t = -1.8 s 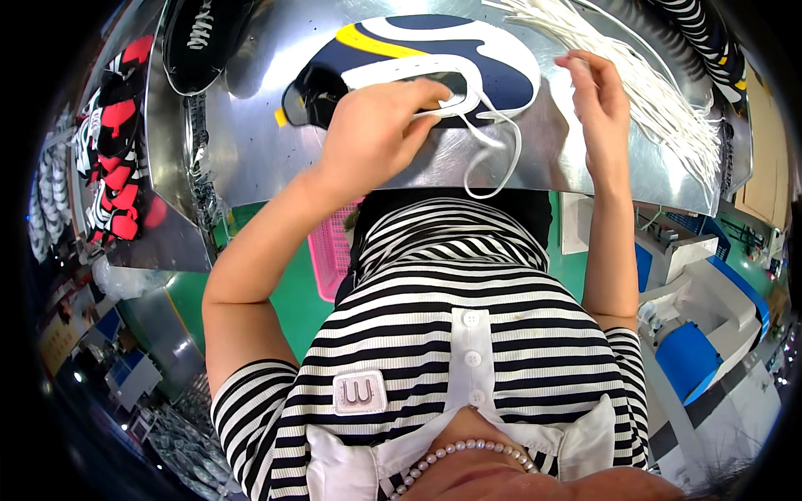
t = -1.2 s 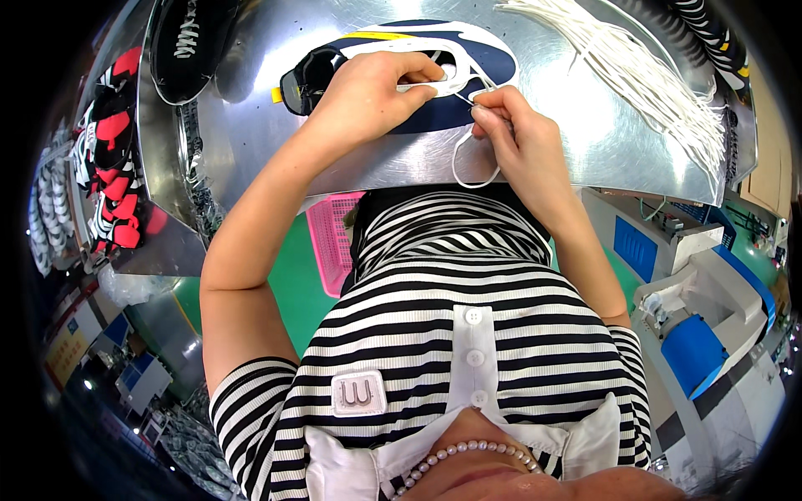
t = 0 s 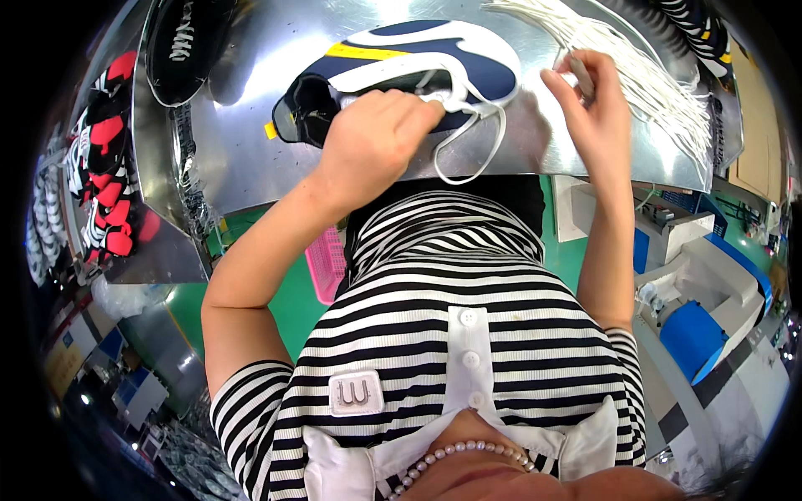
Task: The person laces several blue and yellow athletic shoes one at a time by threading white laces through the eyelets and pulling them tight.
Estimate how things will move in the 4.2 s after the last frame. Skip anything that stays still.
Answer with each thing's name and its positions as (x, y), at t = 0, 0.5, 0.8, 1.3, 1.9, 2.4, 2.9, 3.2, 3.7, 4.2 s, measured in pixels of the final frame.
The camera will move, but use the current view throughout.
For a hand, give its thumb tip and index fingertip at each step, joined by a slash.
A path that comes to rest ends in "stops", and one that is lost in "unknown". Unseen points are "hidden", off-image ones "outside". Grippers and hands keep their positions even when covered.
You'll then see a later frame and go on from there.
navy, yellow and white athletic shoe: (401, 80) (398, 85) (406, 87) (405, 84) (444, 75) (459, 63) (439, 80) (440, 84) (446, 85) (439, 94)
white shoelace: (474, 115) (453, 125) (460, 122) (457, 125) (432, 69) (506, 75) (475, 105) (478, 113) stops
lacing awl with wrapped handle: (581, 78) (525, 83) (530, 79) (527, 86) (561, 76) (533, 60) (503, 74) (511, 88) (501, 94) (490, 101)
left hand: (419, 118)/(429, 106) (440, 111)/(435, 120) (401, 88)/(400, 83) (381, 86)/(377, 82) (332, 79)/(336, 67) (479, 46)/(483, 32) (472, 65)/(461, 73) (468, 79)/(456, 73) (459, 85)/(461, 93) (445, 86)/(450, 108)
right hand: (535, 81)/(549, 69) (471, 86)/(511, 70) (487, 78)/(513, 76) (488, 82)/(504, 73) (539, 71)/(547, 76) (504, 63)/(496, 52) (476, 76)/(493, 51) (490, 86)/(501, 77) (492, 95)/(503, 94) (489, 99)/(497, 98)

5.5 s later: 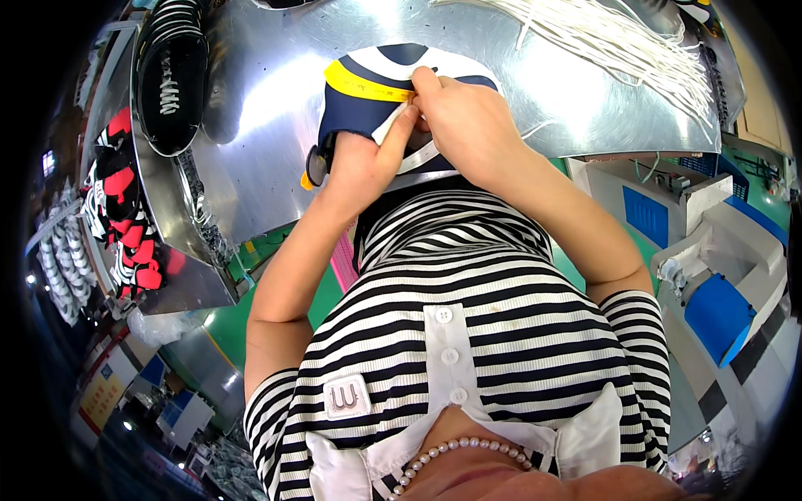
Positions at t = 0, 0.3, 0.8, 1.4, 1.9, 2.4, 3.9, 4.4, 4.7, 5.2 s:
navy, yellow and white athletic shoe: (401, 113) (392, 105) (384, 113) (392, 108) (389, 102) (394, 104) (377, 133) (381, 131) (377, 122) (386, 113)
white shoelace: (424, 123) (454, 122) (262, 117) (432, 96) (437, 89) (433, 89) (415, 130) (418, 131) (417, 141) (410, 113)
lacing awl with wrapped handle: hidden (441, 60) (430, 49) (457, 106) (444, 134) hidden (446, 111) (442, 119) (452, 105) (467, 86)
left hand: (415, 115)/(421, 109) (413, 106)/(414, 97) (175, 193)/(172, 175) (409, 130)/(390, 120) (412, 130)/(393, 116) (420, 142)/(409, 127) (389, 122)/(366, 109) (395, 127)/(369, 113) (400, 134)/(385, 111) (377, 111)/(369, 93)
right hand: (429, 114)/(429, 96) (446, 66)/(450, 60) (433, 55)/(441, 48) (455, 110)/(455, 94) (445, 139)/(450, 131) (428, 129)/(438, 122) (422, 113)/(429, 99) (427, 124)/(437, 116) (411, 119)/(419, 110) (453, 92)/(461, 79)

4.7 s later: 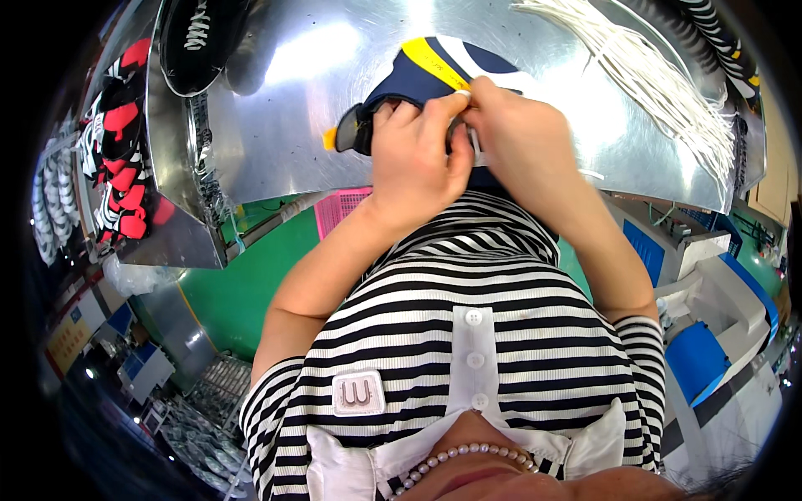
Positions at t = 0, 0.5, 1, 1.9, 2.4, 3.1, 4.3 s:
navy, yellow and white athletic shoe: (439, 106) (449, 101) (454, 94) (453, 81) (449, 82) (451, 87) (457, 109)
white shoelace: (474, 138) (473, 107) (496, 104) (497, 83) (498, 79) (497, 84) (498, 125)
lacing awl with wrapped handle: (518, 113) (534, 97) (537, 99) (544, 101) (536, 102) (515, 136) hidden
left hand: (455, 125)/(451, 98) (441, 95)/(436, 74) (468, 130)/(461, 108) (467, 110)/(466, 89) (477, 112)/(463, 91) (477, 124)/(464, 106) (467, 146)/(471, 135)
right hand: (473, 114)/(484, 107) (520, 99)/(529, 89) (529, 179)/(530, 165) (510, 100)/(516, 92) (514, 101)/(529, 85) (507, 138)/(517, 136) (691, 32)/outside

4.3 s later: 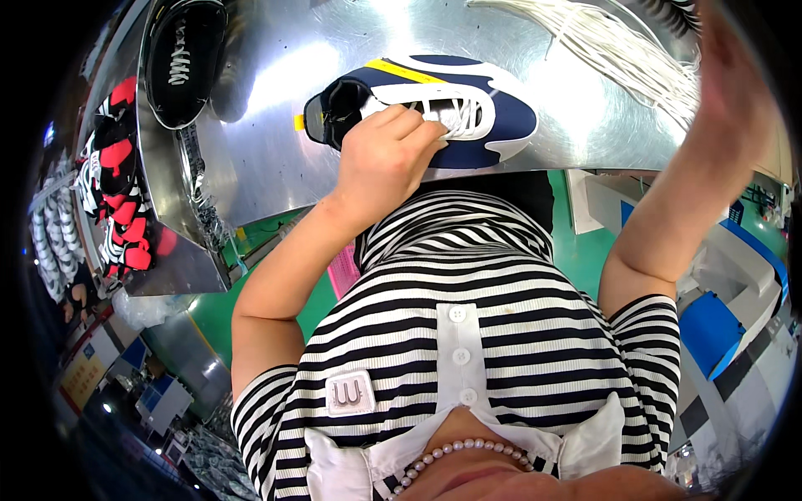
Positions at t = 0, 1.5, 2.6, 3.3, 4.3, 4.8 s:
navy, yellow and white athletic shoe: (422, 110) (394, 115) (402, 117) (399, 103) (395, 109) (405, 110)
white shoelace: (459, 118) (430, 123) (418, 123) (420, 100) (422, 100) (426, 105)
lacing awl with wrapped handle: hidden (457, 96) (441, 121) (500, 149) (447, 131) (465, 105)
left hand: (438, 144)/(438, 133) (410, 107)/(389, 74) (412, 116)/(399, 74) (393, 131)/(373, 92) (415, 136)/(395, 120) (425, 151)/(418, 127)
right hand: outside (449, 102)/(452, 89) (437, 118)/(418, 100) (452, 153)/(446, 141) (441, 137)/(453, 125) (430, 136)/(444, 134)

